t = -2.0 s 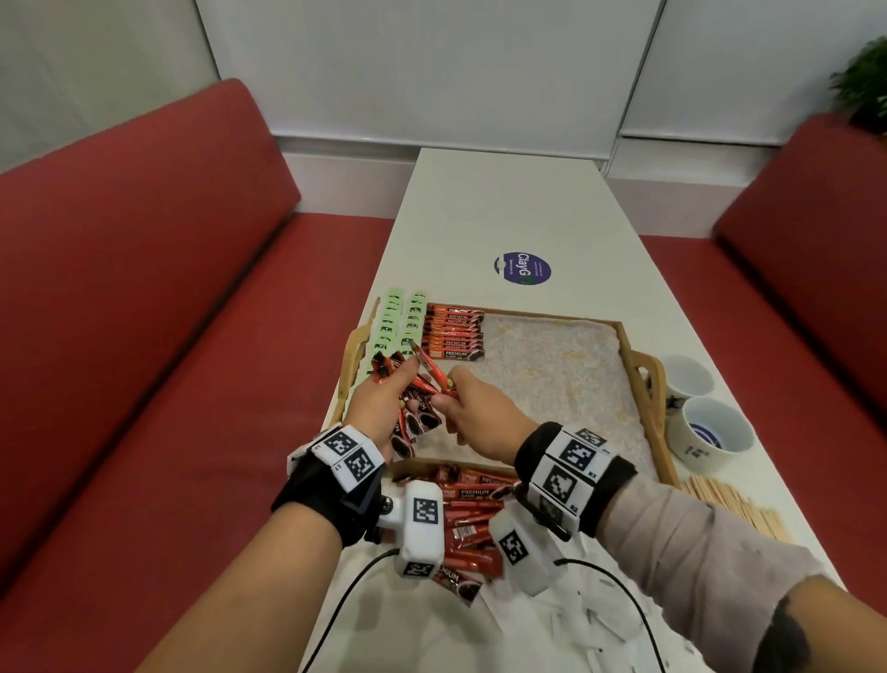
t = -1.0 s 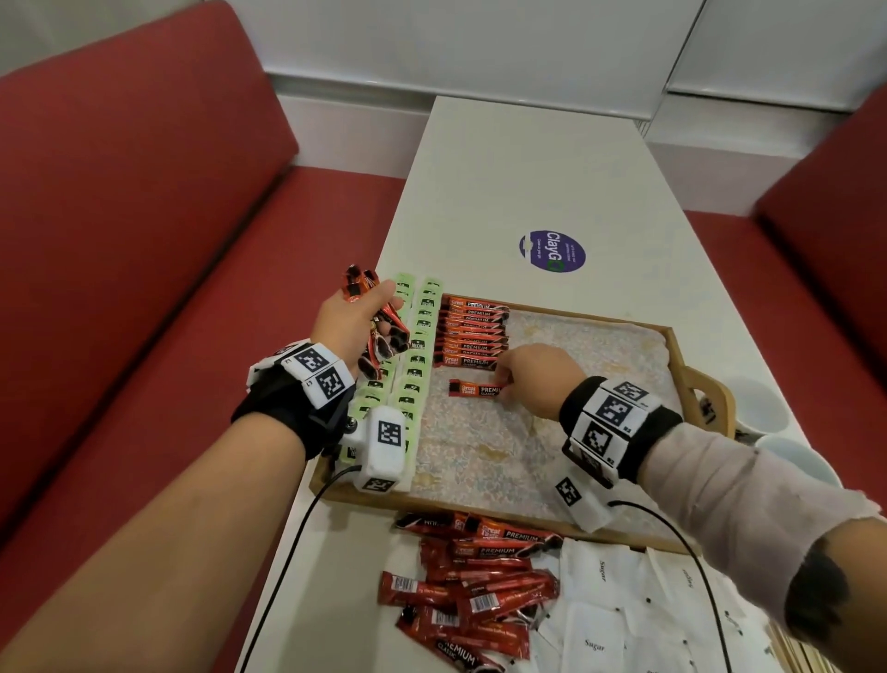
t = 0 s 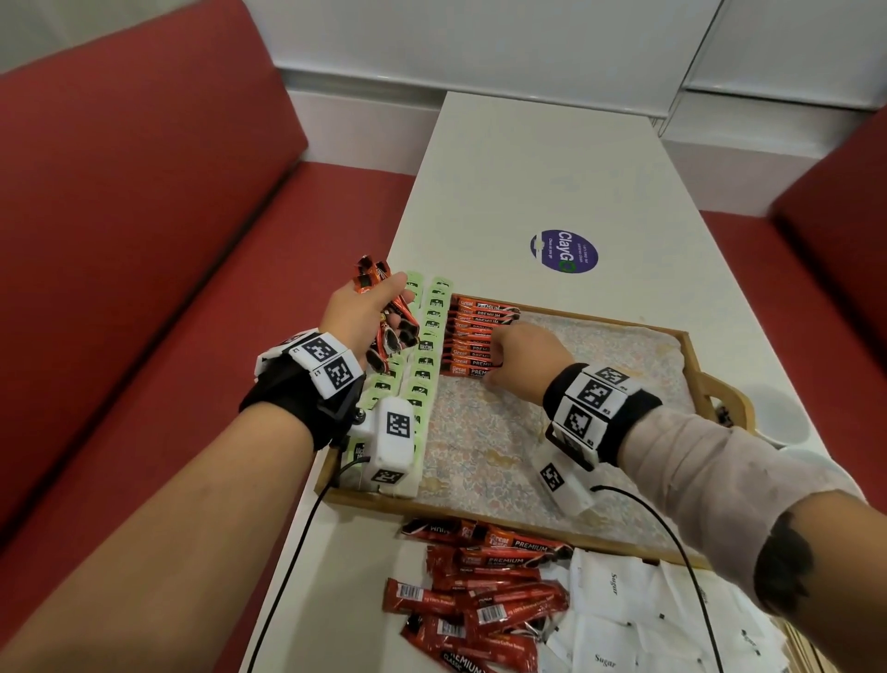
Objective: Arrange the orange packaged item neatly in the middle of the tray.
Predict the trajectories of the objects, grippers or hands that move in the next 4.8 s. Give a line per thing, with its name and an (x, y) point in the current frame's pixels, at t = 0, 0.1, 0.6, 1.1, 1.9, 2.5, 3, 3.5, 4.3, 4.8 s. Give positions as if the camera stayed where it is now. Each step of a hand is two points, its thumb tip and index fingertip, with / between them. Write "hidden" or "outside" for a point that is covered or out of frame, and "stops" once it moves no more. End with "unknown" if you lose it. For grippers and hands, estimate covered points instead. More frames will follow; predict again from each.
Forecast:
bunch of orange coffee sachets: (387, 314) (388, 315) (411, 321) (411, 322) (401, 329) (402, 332) (407, 334) (419, 334) (424, 339) (427, 343)
orange coffee sachet: hidden hidden (431, 321) (440, 310) (472, 375) (472, 380) stops
left hand: (403, 275)/(401, 287) (404, 276)/(404, 290) (428, 278)/(443, 300) (427, 285)/(440, 303) (419, 289)/(434, 304) (421, 294)/(431, 308) (427, 290)/(424, 310) (445, 291)/(437, 307) (466, 292)/(453, 310) (468, 301)/(452, 313)
right hand: (488, 373)/(499, 362) (484, 373)/(497, 360) (437, 369)/(453, 339) (461, 344)/(459, 339) (496, 384)/(500, 378) (497, 383)/(501, 371) (484, 378)/(498, 369) (446, 359)/(441, 340) (460, 349)/(458, 329) (455, 346)/(469, 351)

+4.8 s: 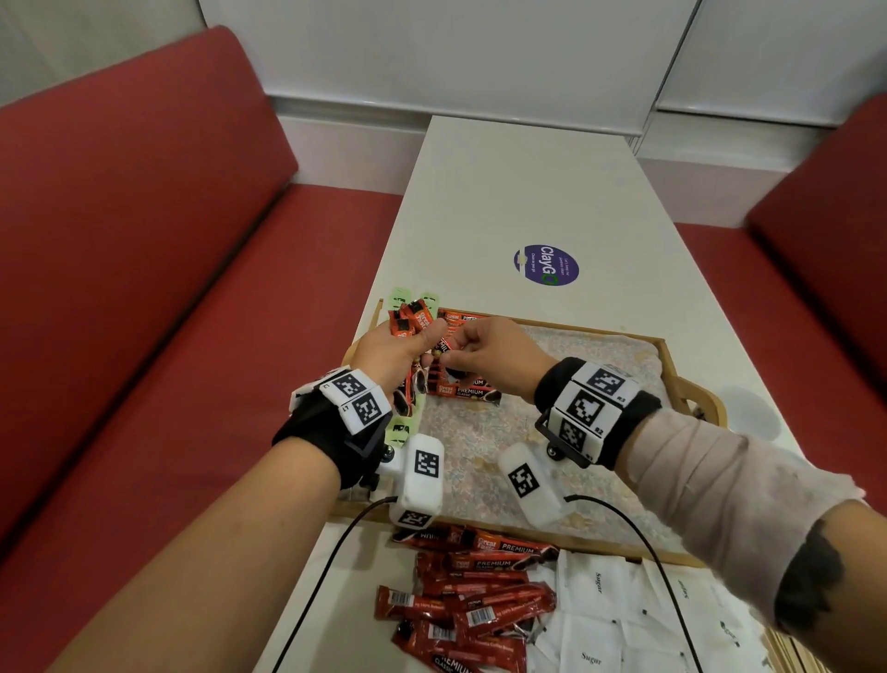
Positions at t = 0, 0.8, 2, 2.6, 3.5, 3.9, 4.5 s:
bunch of orange coffee sachets: (413, 355) (395, 361) (414, 359) (389, 358) (393, 360) (392, 361) (409, 354)
orange coffee sachet: (445, 344) (458, 397) (462, 400) hidden hidden hidden hidden
orange coffee sachet: hidden hidden (428, 350) (461, 396) (458, 406) (457, 407) (465, 408)
left hand: (451, 314)/(437, 326) (422, 309)/(412, 322) (436, 310)/(440, 317) (402, 304)/(401, 314) (408, 307)/(407, 317) (400, 304)/(409, 322) (411, 294)/(441, 303)
right hand: (441, 357)/(454, 362) (487, 387)/(489, 386) (424, 364)/(450, 367) (486, 398)/(483, 393) (479, 401)/(483, 389) (463, 392)/(476, 392) (423, 357)/(437, 370)

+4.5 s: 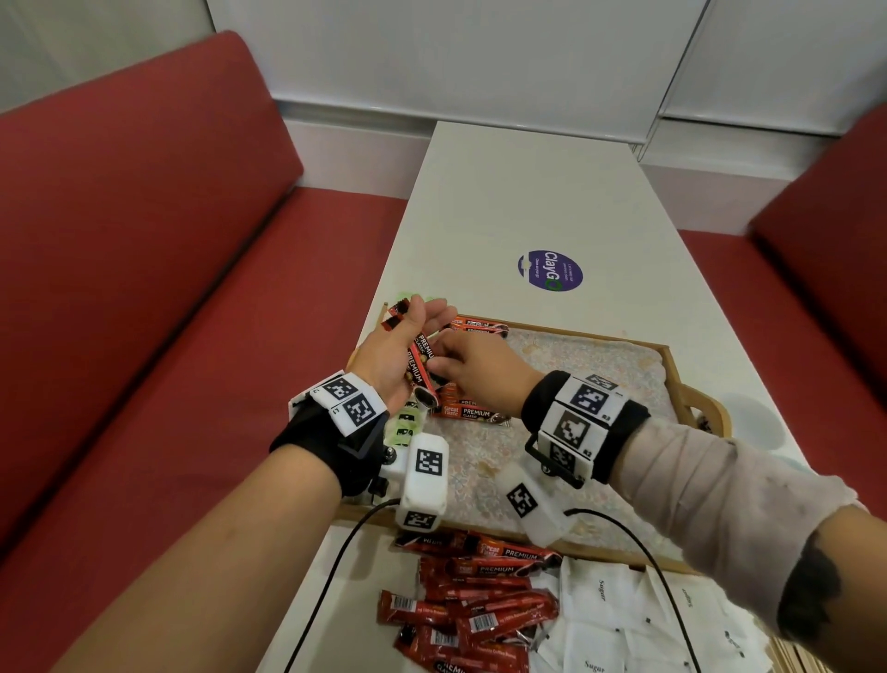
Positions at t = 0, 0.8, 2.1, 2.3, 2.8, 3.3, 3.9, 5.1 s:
orange coffee sachet: (425, 351) (464, 414) (471, 421) (470, 421) (467, 423) hidden hidden hidden
orange coffee sachet: hidden (391, 361) (435, 415) (430, 402) (463, 376) (471, 417) (471, 432) (469, 443)
left hand: (417, 298)/(447, 308) (396, 298)/(414, 304) (478, 366)/(464, 397) (469, 345)/(464, 378) (489, 322)/(492, 357) (458, 405)/(461, 396) (441, 428)/(444, 412) (453, 543)/(441, 518)
right hand: (428, 361)/(442, 374) (494, 417)/(493, 412) (501, 418)/(505, 410) (493, 421)/(508, 405) (463, 393)/(487, 399) (497, 423)/(506, 422) (499, 438)/(509, 431) (504, 542)/(503, 526)

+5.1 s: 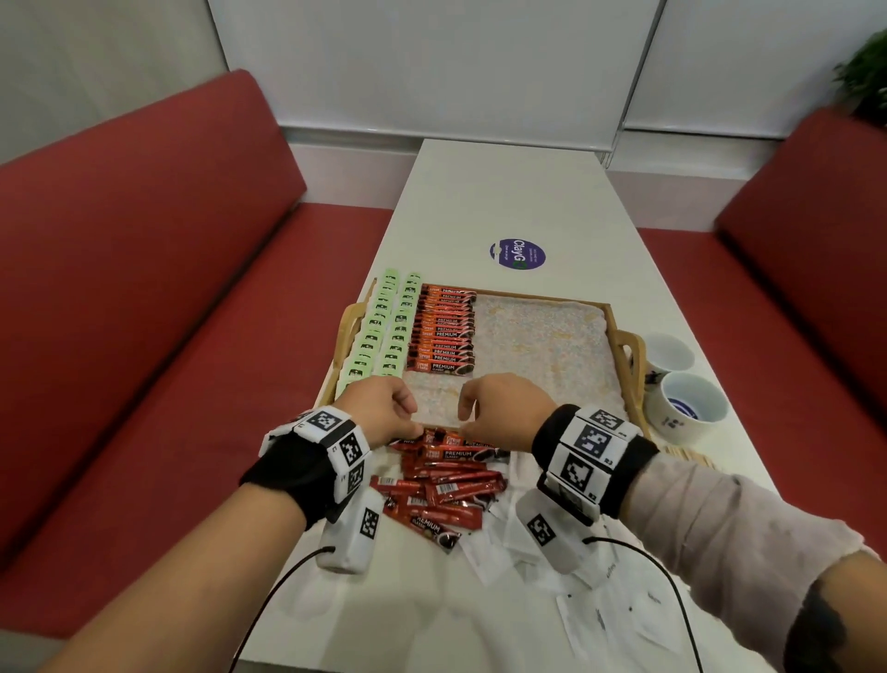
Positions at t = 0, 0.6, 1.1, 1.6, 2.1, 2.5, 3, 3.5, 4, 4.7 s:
pile of orange coffee sachets: (442, 486) (431, 482) (430, 483) (430, 479) (422, 479) (426, 488) (439, 493) stops
small bunch of orange coffee sachets: hidden hidden hidden hidden hidden (427, 451) (402, 401) (413, 368) (384, 334) (393, 336)
left hand: (424, 431)/(414, 413) (407, 527)/(407, 477) (408, 541)/(409, 504) (413, 542)/(410, 508) (398, 536)/(401, 490) (403, 531)/(376, 464) (424, 416)/(428, 401) (440, 356)/(447, 348) (404, 313)/(407, 310) (413, 319)/(412, 319)
right hand: (460, 425)/(461, 417) (440, 556)/(452, 464) (455, 548)/(454, 473) (442, 527)/(437, 479) (439, 506)/(427, 481) (439, 483)/(434, 467) (413, 433)/(424, 424) (409, 404)/(400, 369) (426, 324)/(435, 330) (429, 339)/(440, 342)

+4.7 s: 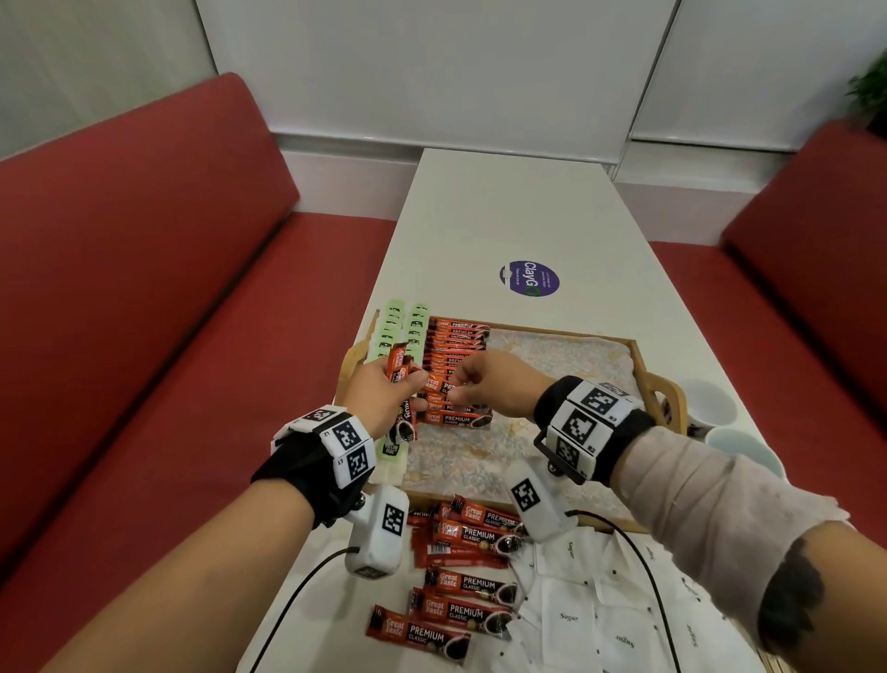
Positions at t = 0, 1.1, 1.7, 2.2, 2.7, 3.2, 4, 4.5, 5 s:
small bunch of orange coffee sachets: (402, 391) (384, 399) (384, 401) (392, 405) (422, 425) (428, 429) (431, 430) (431, 426) (427, 425)
left hand: (425, 371)/(424, 371) (407, 370)/(404, 372) (409, 372)/(405, 376) (417, 389)/(416, 395) (442, 429)/(443, 425) (453, 432)/(450, 428) (457, 431)/(448, 430) (453, 432)/(447, 430) (455, 420)/(446, 427)
right hand: (444, 394)/(456, 397) (456, 436)/(470, 420) (462, 427)/(470, 420) (490, 416)/(494, 412) (491, 440)/(502, 431) (483, 439)/(495, 434) (487, 438)/(494, 434) (484, 440)/(492, 433) (493, 442)/(500, 425)

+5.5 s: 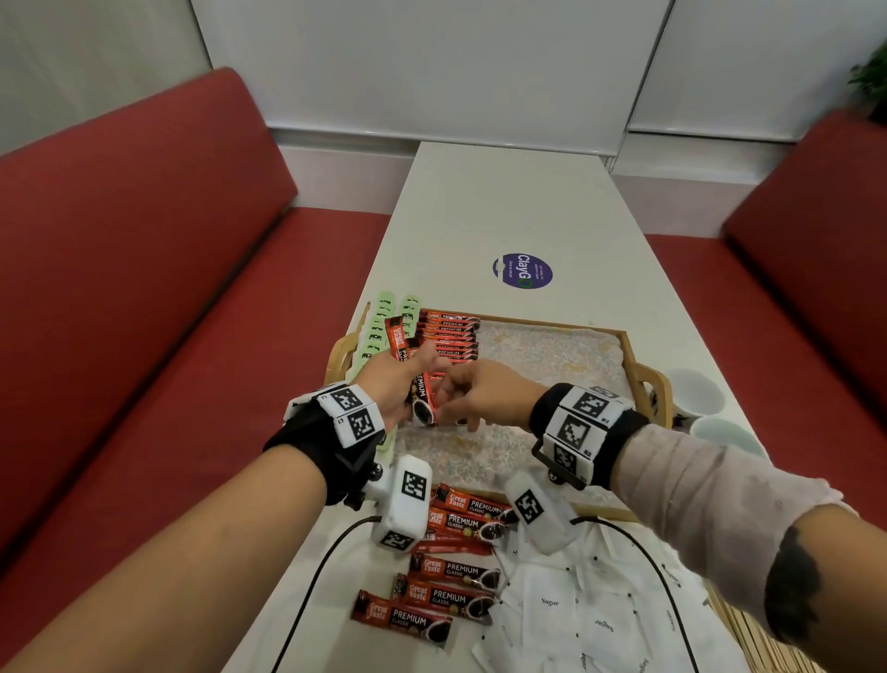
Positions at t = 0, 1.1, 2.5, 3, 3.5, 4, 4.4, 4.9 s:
small bunch of orange coffee sachets: (409, 369) (369, 375) (373, 365) (353, 370) (352, 374) (355, 375) (363, 373) (384, 372)
orange coffee sachet: (420, 393) (437, 417) hidden hidden hidden hidden hidden hidden
orange coffee sachet: hidden hidden (396, 396) (419, 384) (431, 429) (430, 429) stops
left hand: (433, 342)/(443, 351) (383, 346)/(381, 341) (391, 343)/(419, 352) (379, 343)/(385, 343) (374, 349)/(392, 353) (380, 353)/(394, 358) (397, 354)/(395, 372) (383, 338)/(429, 354)
right hand: (436, 416)/(440, 412) (465, 424)/(465, 421) (399, 423)/(413, 414) (437, 404)/(453, 408) (459, 435)/(463, 428) (455, 431)/(461, 421) (443, 426)/(459, 418) (400, 389)/(397, 389)

